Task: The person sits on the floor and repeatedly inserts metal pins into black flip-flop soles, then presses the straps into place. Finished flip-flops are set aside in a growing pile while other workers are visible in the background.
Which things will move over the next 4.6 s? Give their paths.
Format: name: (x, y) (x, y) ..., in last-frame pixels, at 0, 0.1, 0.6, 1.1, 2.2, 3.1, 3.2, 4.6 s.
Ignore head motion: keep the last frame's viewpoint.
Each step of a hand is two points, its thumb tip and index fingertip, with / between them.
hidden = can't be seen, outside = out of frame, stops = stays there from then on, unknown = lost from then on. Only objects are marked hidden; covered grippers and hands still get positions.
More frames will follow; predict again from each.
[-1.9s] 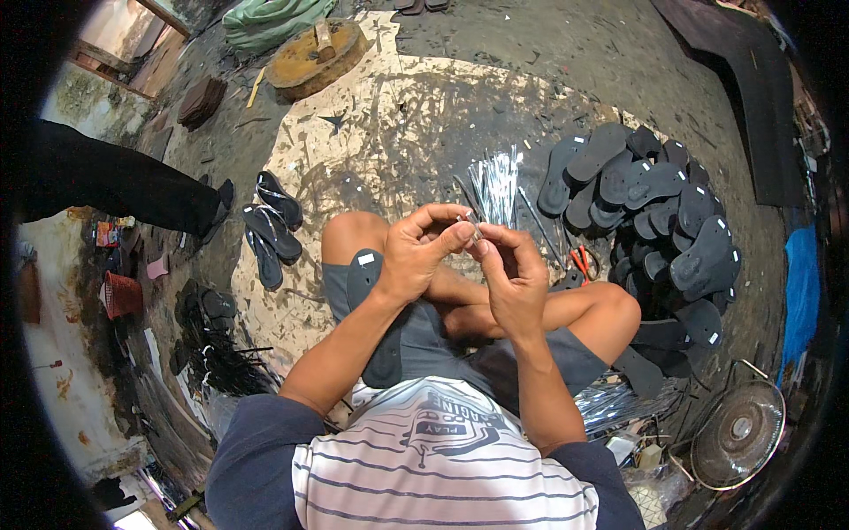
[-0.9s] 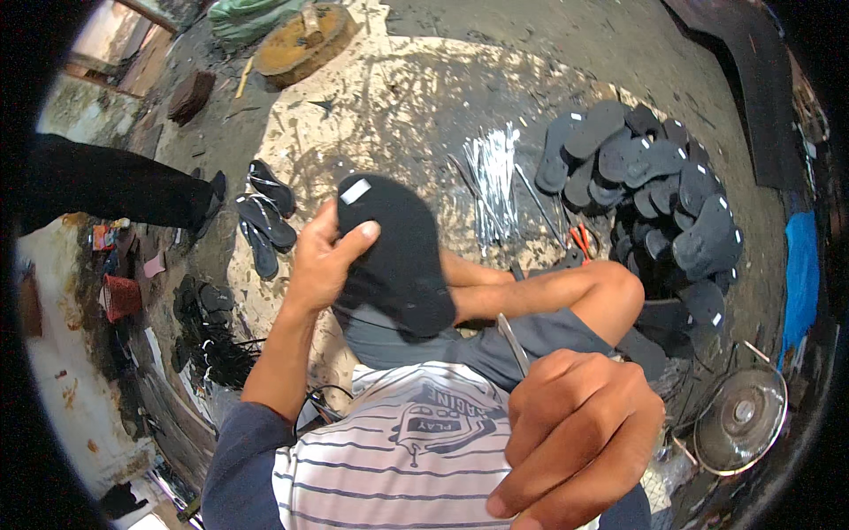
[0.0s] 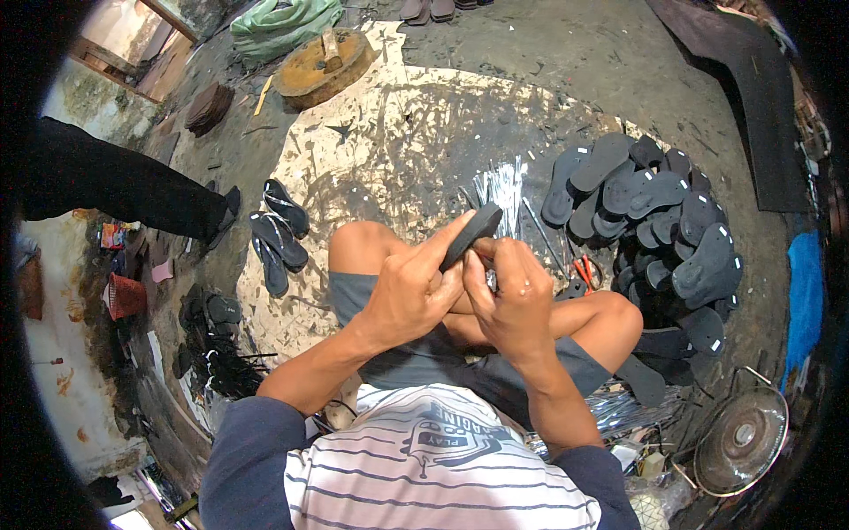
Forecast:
black flip-flop sole: (471, 235) (471, 227) (476, 214) (481, 208) (480, 187) (454, 249) (447, 249) (444, 220)
clear plastic strap: (483, 262) (483, 256) (485, 238) (484, 226) (518, 108) (432, 286) (436, 282) (441, 254)
left hand: (454, 268)/(467, 218) (453, 266)/(469, 208) (457, 244)/(468, 189) (454, 246)/(472, 188) (424, 189)/(432, 172) (456, 198)/(480, 192) (454, 197)/(479, 192) (454, 246)/(448, 218)
right hand: (472, 258)/(481, 253) (478, 253)/(488, 248) (481, 237)/(489, 228) (474, 235)/(490, 237) (500, 243)/(476, 239) (482, 243)/(475, 235) (482, 242)/(474, 231) (467, 218)/(477, 211)

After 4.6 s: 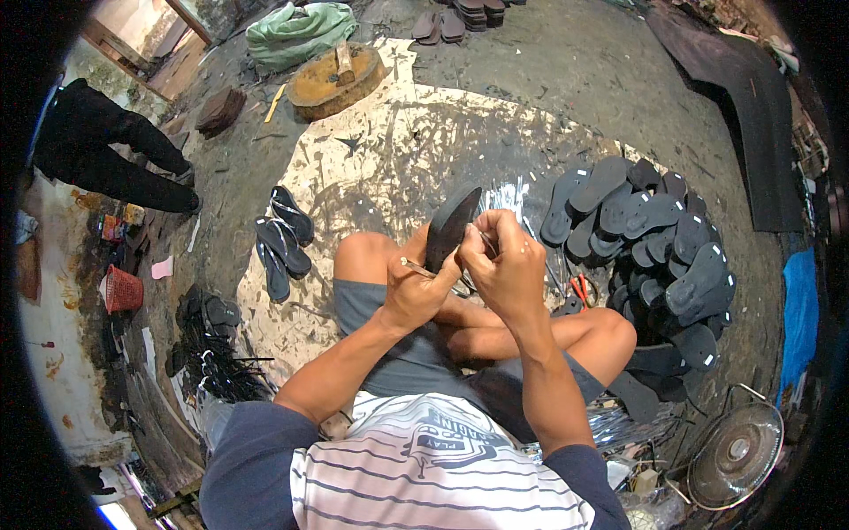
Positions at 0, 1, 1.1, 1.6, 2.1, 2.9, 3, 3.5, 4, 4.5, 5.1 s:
black flip-flop sole: (451, 231) (448, 227) (456, 233) (470, 229) (475, 244) (480, 219) (477, 220) (462, 238) (458, 240) (257, 251) (273, 254)
clear plastic strap: (444, 265) (459, 258) (458, 270) (455, 249) (479, 258) (482, 245) (481, 247) (476, 237) (462, 230) (253, 240) (268, 241)
left hand: (457, 258)/(452, 232) (459, 247)/(456, 224) (460, 249)/(456, 228) (474, 272)/(453, 209) (461, 266)/(460, 224) (466, 256)/(461, 213) (472, 259)/(464, 224) (419, 233)/(433, 223) (397, 239)/(407, 219) (257, 258)/(251, 257) (437, 202)/(439, 181)
right hand: (470, 231)/(480, 226) (473, 237)/(478, 233) (473, 238)/(479, 235) (465, 257)/(469, 251) (477, 260)/(485, 257) (479, 249)/(484, 243) (482, 251)/(487, 241) (509, 251)/(510, 238) (520, 225)/(514, 214) (602, 220)/(622, 226) (589, 213)/(601, 234)

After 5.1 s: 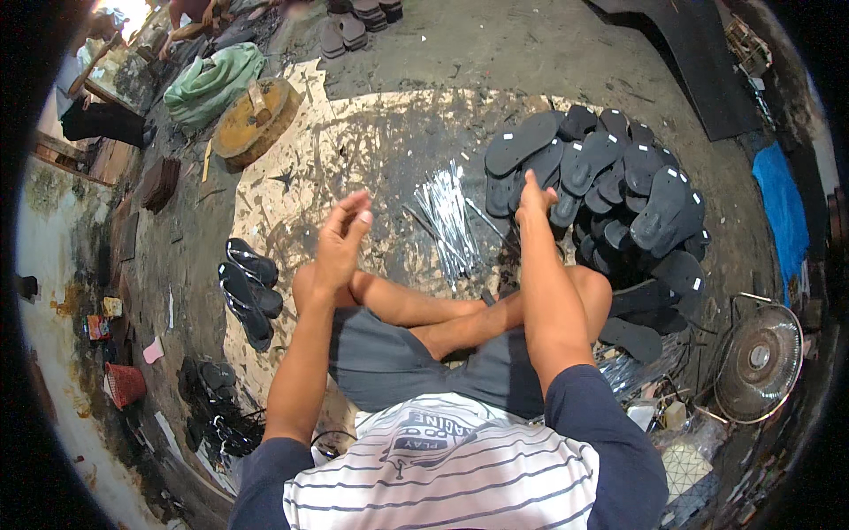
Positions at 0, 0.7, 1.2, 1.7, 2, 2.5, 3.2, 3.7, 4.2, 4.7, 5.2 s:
black flip-flop sole: (541, 170) (521, 181) (391, 232) (351, 342) (343, 341) (344, 348) (344, 348) (344, 348) (344, 348) (344, 348) (352, 345)
clear plastic strap: hidden hidden hidden hidden (468, 215) (438, 218) (392, 236) (394, 240) (390, 237) (381, 235) (474, 337)
black flip-flop sole: (521, 142) (502, 145) stops
left hand: (364, 217)/(361, 196) (376, 240)/(378, 229) (349, 226)/(345, 214) (343, 318)/(327, 297) (328, 313)/(299, 286) (369, 224)/(370, 201) (361, 226)/(363, 203) (364, 234)/(357, 199) (372, 237)/(364, 212) (373, 235)/(360, 211) (346, 320)/(325, 276)
right hand: (527, 175)/(548, 191) (521, 204)/(522, 207) (423, 267)/(419, 259) (464, 235)/(472, 222) (476, 227)/(482, 222) (441, 216)/(439, 208) (429, 248)/(418, 217) (437, 268)/(412, 230) (412, 263)/(398, 237) (397, 253)/(392, 233) (525, 434)/(523, 428)

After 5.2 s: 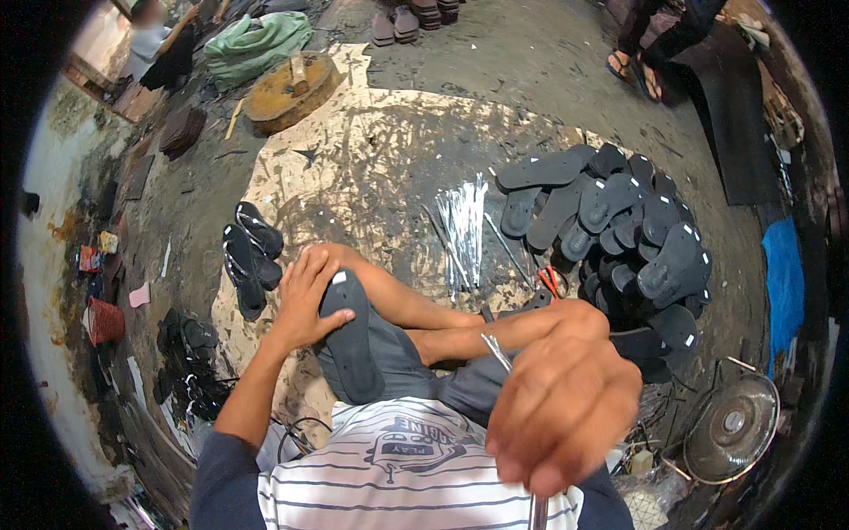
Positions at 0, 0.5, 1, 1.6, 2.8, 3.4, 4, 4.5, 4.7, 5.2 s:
black flip-flop sole: (350, 335) (365, 299) (378, 251) (391, 232) (388, 219) (433, 235) (397, 250) (392, 261) (392, 263) (388, 246)
clear plastic strap: (499, 354) (481, 347) (408, 274) (419, 235) (463, 179) (443, 215) (412, 316) (420, 313) (410, 315) (404, 288)
left hand: (346, 308)/(335, 260) (362, 277)/(361, 256) (392, 262)/(394, 230) (407, 248)/(403, 194) (370, 215)/(368, 207) (418, 268)/(427, 246) (375, 192)/(398, 183) (403, 250)/(408, 241) (408, 263)/(413, 255) (406, 260)/(409, 249)
right hand: (530, 455)/(532, 448) (439, 383)/(433, 367) (410, 268)/(421, 257) (422, 236)/(432, 227) (440, 256)/(413, 259) (453, 229)/(435, 223) (435, 248)/(430, 234) (444, 241)/(448, 229) (429, 252)/(435, 244) (430, 253)/(437, 244)

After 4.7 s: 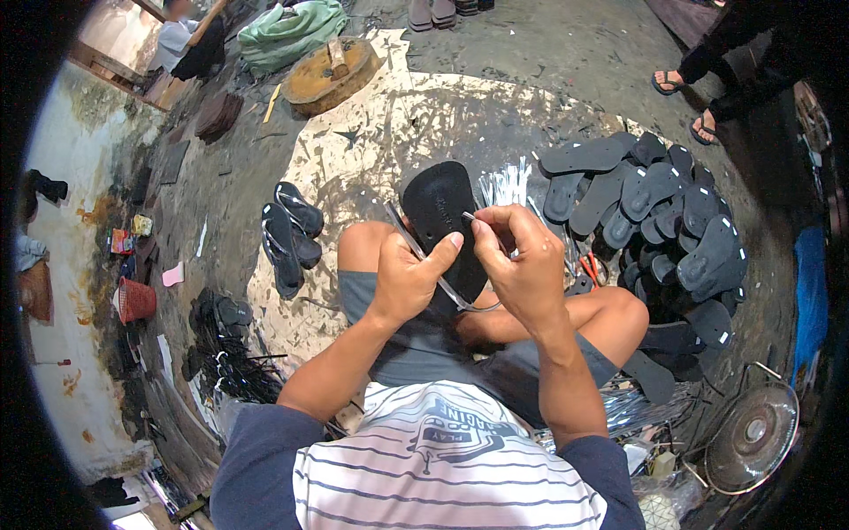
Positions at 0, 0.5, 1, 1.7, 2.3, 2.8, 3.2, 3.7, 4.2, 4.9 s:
black flip-flop sole: (446, 232) (441, 217) (469, 228) (473, 210) (469, 199) (419, 195) (253, 274) (278, 256) stops
clear plastic strap: (462, 285) (456, 259) (481, 235) (480, 247) (471, 230) (418, 190) (250, 268) (274, 246) stops
black flip-flop sole: hidden hidden hidden hidden hidden hidden hidden hidden (626, 200) (378, 267)
black flip-flop sole: (650, 188) (650, 188) (650, 188) (650, 188) (650, 188) (650, 188) (649, 182) (623, 171) (620, 179) (620, 179)
left hand: (459, 236)/(464, 229) (456, 234)/(459, 224) (467, 257)/(471, 213) (458, 239)/(455, 197) (456, 231)/(446, 185) (377, 176)/(374, 164) (257, 267)/(249, 262) (405, 203)/(401, 179) (434, 237)/(436, 219) (365, 229)/(355, 202)
right hand: (481, 226)/(487, 218) (481, 228)/(489, 219) (477, 229)/(476, 225) (470, 240)/(479, 233) (470, 233)/(476, 227) (455, 210)/(458, 194) (614, 198)/(642, 191) (597, 200)/(618, 188) (601, 203)/(629, 198) (516, 221)/(535, 213)

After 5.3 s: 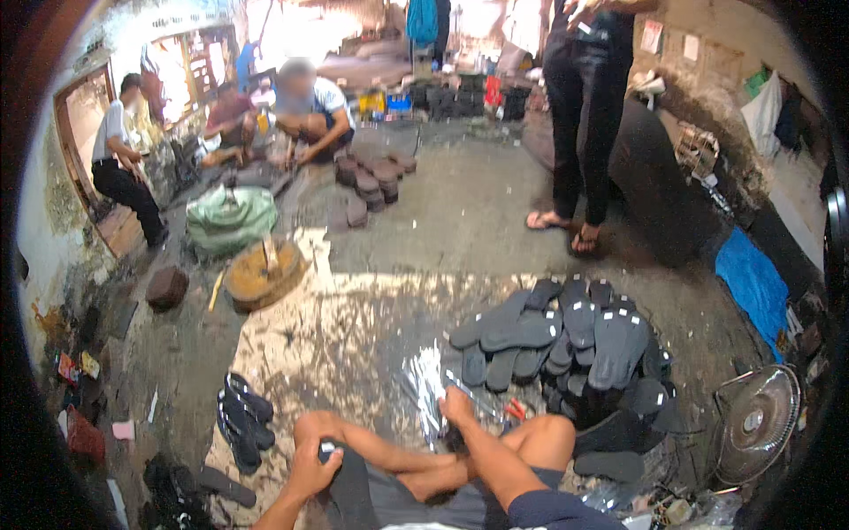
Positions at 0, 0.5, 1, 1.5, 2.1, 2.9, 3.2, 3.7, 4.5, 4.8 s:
black flip-flop sole: (348, 488) (348, 492) (348, 492) (348, 492) (348, 492) (343, 490) (349, 426) (357, 402) (365, 380) (376, 386)
clear plastic strap: hidden (448, 375) (429, 373) (399, 362) (380, 390) (404, 432) (367, 409) (375, 416) (377, 389) (390, 392)
left hand: (341, 453)/(330, 434) (363, 407)/(359, 386) (330, 368)/(334, 359) (361, 385)/(362, 374) (373, 394)/(375, 374) (336, 475)/(324, 446) (337, 419)/(335, 404) (359, 417)/(352, 396) (365, 403)/(362, 362) (373, 406)/(370, 368)
right hand: (437, 398)/(447, 393) (459, 387)/(465, 386) (423, 381)/(425, 379) (404, 370)/(400, 357) (406, 406)/(387, 386) (451, 507)/(436, 512) (376, 414)/(374, 407) (368, 420)/(379, 413) (382, 394)/(387, 389) (392, 396)/(394, 388)

